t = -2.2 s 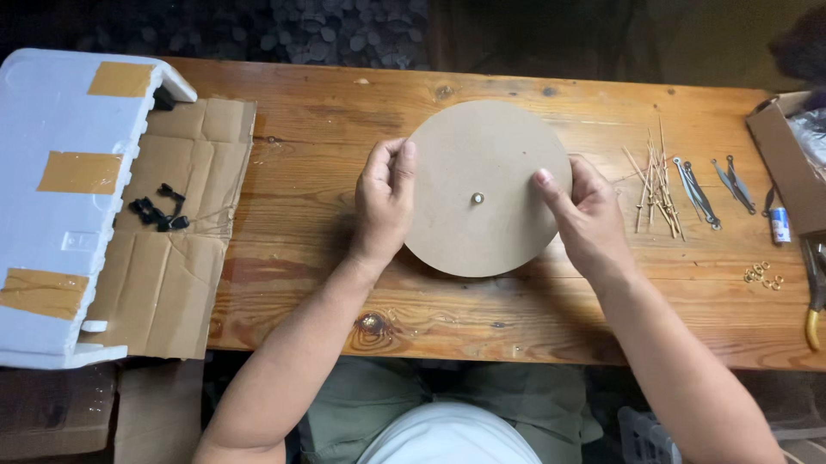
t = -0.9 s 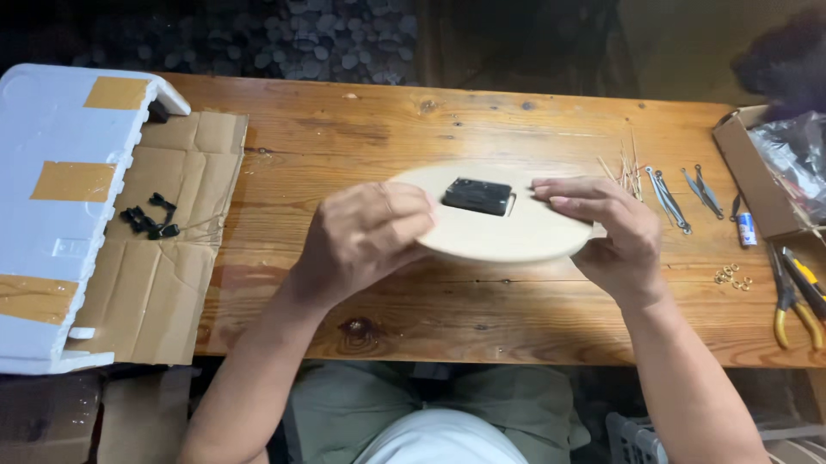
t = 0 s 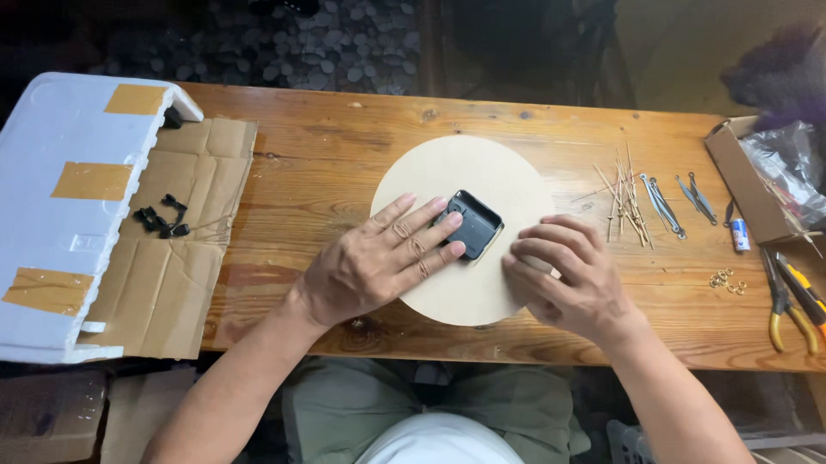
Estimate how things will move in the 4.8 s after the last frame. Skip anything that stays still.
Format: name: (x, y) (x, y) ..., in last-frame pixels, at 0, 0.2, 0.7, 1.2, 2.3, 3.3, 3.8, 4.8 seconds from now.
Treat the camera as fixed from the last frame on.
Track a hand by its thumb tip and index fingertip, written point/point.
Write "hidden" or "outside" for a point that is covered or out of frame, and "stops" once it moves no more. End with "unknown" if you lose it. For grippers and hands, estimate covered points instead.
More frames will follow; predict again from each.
round wooden clock face with black movement: (463, 229) (454, 233) (461, 242) (462, 243) (436, 157) (450, 202) (468, 231) (469, 234)
left hand: (433, 263)/(469, 250) (427, 267)/(459, 253) (431, 279)/(459, 264) (434, 283)/(464, 266) (361, 141)/(375, 145) (387, 173)/(387, 179) (403, 204)/(402, 214) (404, 204)/(404, 210)
right hand: (523, 273)/(500, 263) (528, 287)/(488, 269) (500, 234)/(487, 218) (504, 236)/(498, 226) (507, 177)/(499, 169) (518, 180)/(512, 183) (530, 201)/(538, 213) (716, 212)/(721, 210)

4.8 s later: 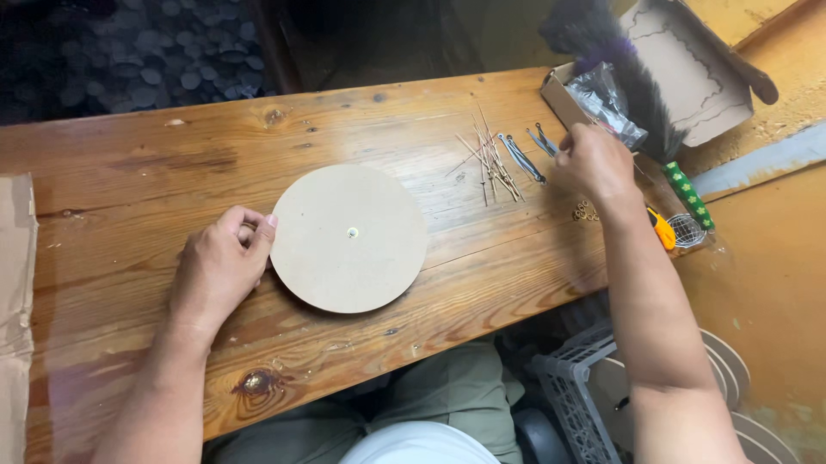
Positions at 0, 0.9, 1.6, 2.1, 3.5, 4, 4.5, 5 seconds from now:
short black leaf-shaped clock hand: hidden hidden hidden (305, 155) (326, 170) (297, 167) (308, 178) (311, 183)
left hand: (264, 224)/(268, 230) (270, 220)/(271, 228) (263, 212)/(258, 228) (318, 168)/(318, 158) (326, 189)/(322, 176) (308, 176)/(317, 176) (280, 168)/(297, 163) (289, 170)/(302, 162)
right hand: (561, 154)/(565, 151) (568, 157)/(576, 160) (561, 134)/(568, 128) (327, 179)/(338, 161) (346, 186)/(336, 168) (330, 196)/(328, 185) (333, 188)/(335, 184) (324, 195)/(327, 173)

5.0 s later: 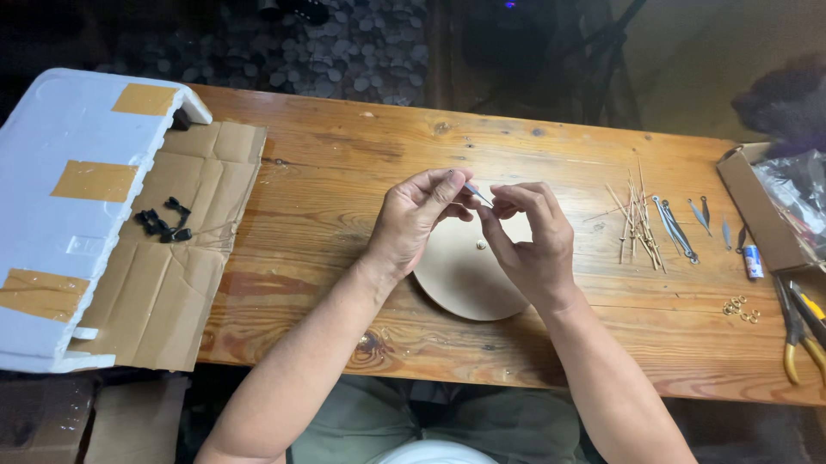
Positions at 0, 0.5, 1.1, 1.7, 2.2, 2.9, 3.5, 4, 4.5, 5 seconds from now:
short black leaf-shaped clock hand: (475, 192) (471, 193) (471, 194) (480, 192) (482, 194) (467, 189) (494, 207) (514, 241) (503, 245) (501, 247)
left hand: (462, 176)/(472, 172) (464, 179)/(475, 176) (465, 181)/(476, 181) (462, 178)/(470, 190) (461, 180)/(472, 197) (445, 183)/(452, 199) (472, 199)/(475, 218) (465, 231)/(471, 228) (467, 248)/(467, 247) (473, 243)/(469, 233)
right hand: (482, 205)/(494, 187) (485, 206)/(486, 199) (485, 207)/(483, 200) (512, 196)/(501, 190) (508, 199)/(505, 183) (504, 199)/(503, 176) (490, 209)/(488, 199) (505, 248)/(505, 236) (499, 253)/(498, 242) (500, 258)/(500, 243)

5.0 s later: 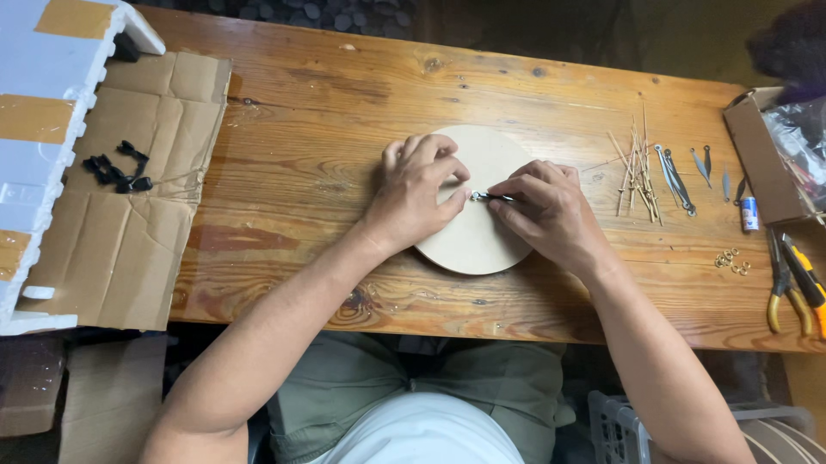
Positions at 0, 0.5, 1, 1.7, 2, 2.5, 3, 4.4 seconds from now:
short black leaf-shaped clock hand: (496, 197) (496, 198) (495, 198) (480, 196) (479, 195) (495, 201) stops
right hand: (495, 209)/(494, 193) (496, 209)/(494, 193) (493, 206)/(490, 191) (485, 200)/(488, 196) (484, 196)/(488, 195) (482, 194)/(487, 193) stops

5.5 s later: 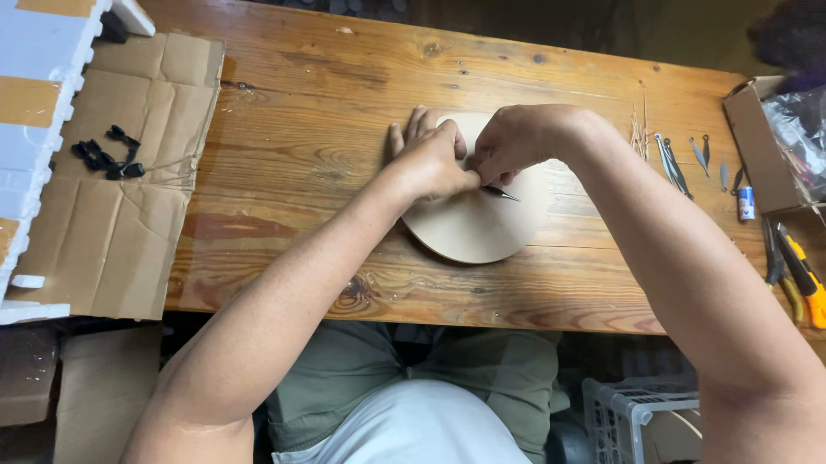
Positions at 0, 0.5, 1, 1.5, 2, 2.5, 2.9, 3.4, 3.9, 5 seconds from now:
short black leaf-shaped clock hand: (496, 191) (497, 191) (495, 191) (495, 191) (493, 194) (493, 193) (491, 189) (498, 189) (488, 190) (480, 198)
left hand: (478, 181)/(459, 154) (477, 183)/(459, 155) (478, 183)/(460, 154) (477, 183)/(461, 156) (477, 183)/(462, 155) (473, 182)/(459, 154) (455, 174)/(462, 159) (469, 188)/(468, 182) (466, 183)/(464, 171) (464, 184)/(449, 131)
right hand: (476, 184)/(481, 177) (476, 185)/(482, 177) (477, 186)/(482, 179) (478, 182)/(482, 179) (483, 182)/(481, 181) (484, 179)/(480, 180) (503, 189)/(499, 179) (483, 194)/(484, 178) (497, 191)/(491, 188) (477, 183)/(488, 186)

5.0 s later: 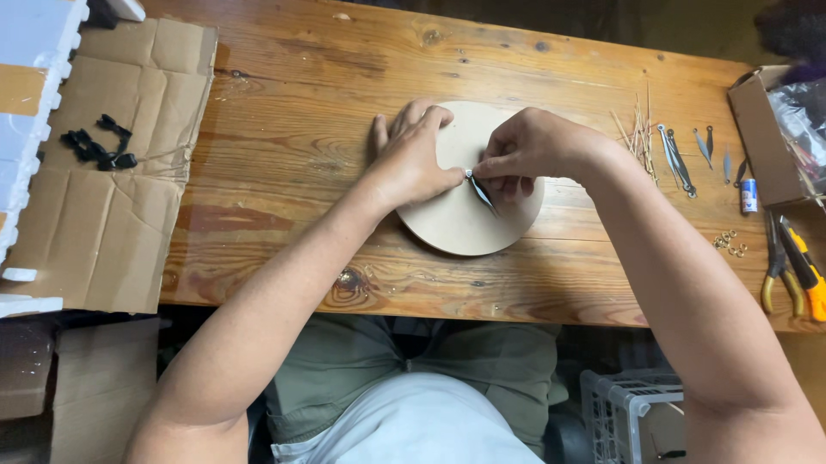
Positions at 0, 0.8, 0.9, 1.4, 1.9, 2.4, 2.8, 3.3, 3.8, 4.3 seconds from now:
round wooden clock face with black movement: (470, 178) (470, 178) (470, 178) (470, 178) (470, 178) (476, 177) (485, 164) (481, 131) (482, 141) (494, 183)
short black leaf-shaped clock hand: (480, 191) (480, 192) (480, 192) (480, 192) (483, 192) (495, 182) (506, 157) (502, 117) (485, 120) (511, 160)
left hand: (463, 177)/(448, 122) (465, 176)/(450, 121) (466, 176)/(450, 122) (465, 176)/(450, 121) (465, 176)/(450, 121) (450, 197)/(424, 140) (456, 222)/(414, 133) (444, 158)/(394, 106) (416, 156)/(398, 140) (425, 183)/(411, 172)
right hand: (477, 175)/(488, 178) (472, 182)/(484, 181) (473, 182)/(483, 181) (472, 183)/(483, 182) (476, 178)/(486, 179) (559, 160)/(554, 142) (563, 155)/(555, 144) (569, 109)/(551, 106) (559, 158)/(620, 72) (525, 190)/(529, 148)

